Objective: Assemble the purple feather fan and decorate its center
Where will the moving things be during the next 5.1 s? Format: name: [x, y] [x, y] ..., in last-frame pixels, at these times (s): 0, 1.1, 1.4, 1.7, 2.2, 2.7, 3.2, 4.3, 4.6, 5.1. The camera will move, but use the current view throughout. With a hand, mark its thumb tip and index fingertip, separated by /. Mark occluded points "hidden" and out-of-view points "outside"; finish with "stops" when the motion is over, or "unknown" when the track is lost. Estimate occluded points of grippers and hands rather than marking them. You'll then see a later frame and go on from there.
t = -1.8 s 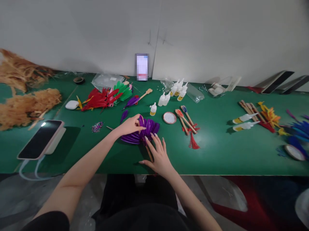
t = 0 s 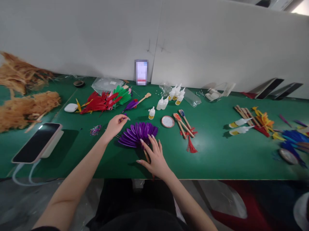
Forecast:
single purple feather: [126, 117] [122, 118] [120, 115] [134, 117] [149, 125] [148, 127] [148, 128] stops
left hand: [127, 119]/[128, 120] [124, 120]/[120, 120] [124, 118]/[120, 119] [139, 116]/[134, 119] [152, 127]/[142, 126] [152, 130]/[142, 127] [152, 131]/[142, 128] [151, 128]/[149, 125] [151, 128]/[148, 126] [148, 127]/[144, 126]
right hand: [138, 160]/[142, 141] [149, 166]/[149, 153] [152, 166]/[151, 153] [154, 161]/[152, 150] [152, 159]/[151, 148] [151, 159]/[151, 149] [151, 159]/[151, 149] [151, 159]/[150, 148] [151, 159]/[150, 148] [146, 159]/[150, 145]

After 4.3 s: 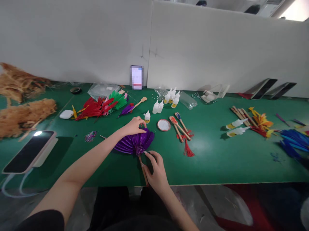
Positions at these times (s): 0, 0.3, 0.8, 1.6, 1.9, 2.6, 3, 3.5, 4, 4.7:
purple feather fan with wooden handle: [136, 144] [136, 144] [136, 144] [136, 144] [136, 144] [136, 144] [136, 144] [136, 144] [136, 144] [125, 149]
left hand: [147, 132]/[145, 129] [147, 133]/[144, 131] [143, 132]/[139, 130] [143, 133]/[140, 132] [143, 133]/[139, 131] [138, 126]/[137, 124] [145, 129]/[142, 129] [144, 128]/[145, 129] [132, 120]/[135, 121] [113, 158]/[114, 152]
right hand: [147, 164]/[145, 153] [146, 165]/[145, 153] [141, 165]/[145, 150] [139, 160]/[141, 145] [139, 160]/[141, 145] unknown

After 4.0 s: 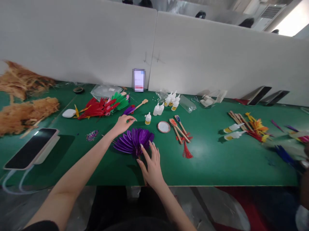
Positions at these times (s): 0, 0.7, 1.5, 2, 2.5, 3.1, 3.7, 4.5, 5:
purple feather fan with wooden handle: [134, 143] [126, 148] [122, 155] [128, 159] [130, 154] [138, 141] [138, 138] stops
left hand: [134, 121]/[136, 122] [115, 157]/[116, 151] [133, 191]/[142, 186] [150, 197]/[154, 199] [150, 191]/[153, 196] [135, 167]/[144, 166] [118, 141]/[119, 136] [124, 130]/[125, 129] [121, 133]/[120, 127]
right hand: [141, 160]/[142, 146] [145, 165]/[144, 160] [149, 144]/[150, 141] [160, 207]/[153, 195] [150, 214]/[149, 223] [127, 195]/[130, 198] [158, 145]/[156, 148] [156, 134]/[158, 140] [158, 136]/[159, 142]

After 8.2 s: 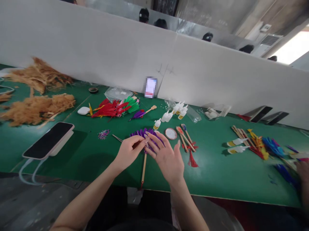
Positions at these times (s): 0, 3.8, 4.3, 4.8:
bunch of purple feathers: [138, 114] [153, 136] [162, 143] [153, 126]
left hand: [145, 140]/[146, 145] [154, 159]/[152, 152] [160, 172]/[160, 162] [156, 139]/[156, 134]

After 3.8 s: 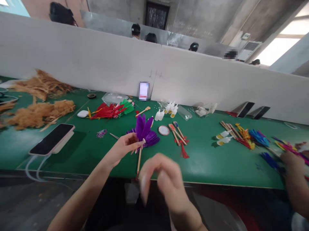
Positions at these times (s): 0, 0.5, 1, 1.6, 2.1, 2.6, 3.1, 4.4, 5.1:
bunch of purple feathers: [143, 127] [148, 132] [144, 122] [144, 127] [145, 128] [146, 129] [146, 129] [150, 132] [145, 128]
left hand: [143, 143]/[143, 140] [147, 150]/[148, 145] [147, 132]/[148, 129] [148, 136]/[148, 133] [148, 137]/[147, 134] [148, 137]/[149, 134] [148, 137]/[149, 135] [151, 141]/[151, 140] [149, 136]/[150, 131]

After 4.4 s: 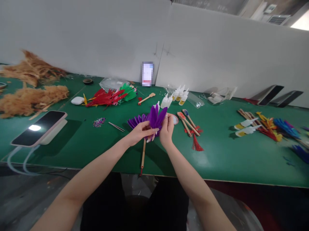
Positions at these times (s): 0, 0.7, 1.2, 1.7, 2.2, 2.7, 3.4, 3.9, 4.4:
bunch of purple feathers: [156, 118] [150, 112] [151, 112] [152, 112] [151, 111] [151, 112] [150, 111] [152, 112] [152, 113]
left hand: [158, 130]/[157, 130] [155, 125]/[156, 119] [155, 125]/[156, 120] [154, 124]/[155, 120] [154, 123]/[153, 122] [155, 125]/[156, 121] [154, 124]/[153, 123] [155, 125]/[156, 120] [156, 126]/[156, 123]
right hand: [166, 116]/[162, 119] [160, 117]/[157, 119] [157, 118]/[155, 118] [160, 117]/[157, 120] [164, 115]/[160, 117] [158, 118]/[155, 119] [166, 115]/[162, 117] [158, 119]/[155, 120] [160, 117]/[158, 124]

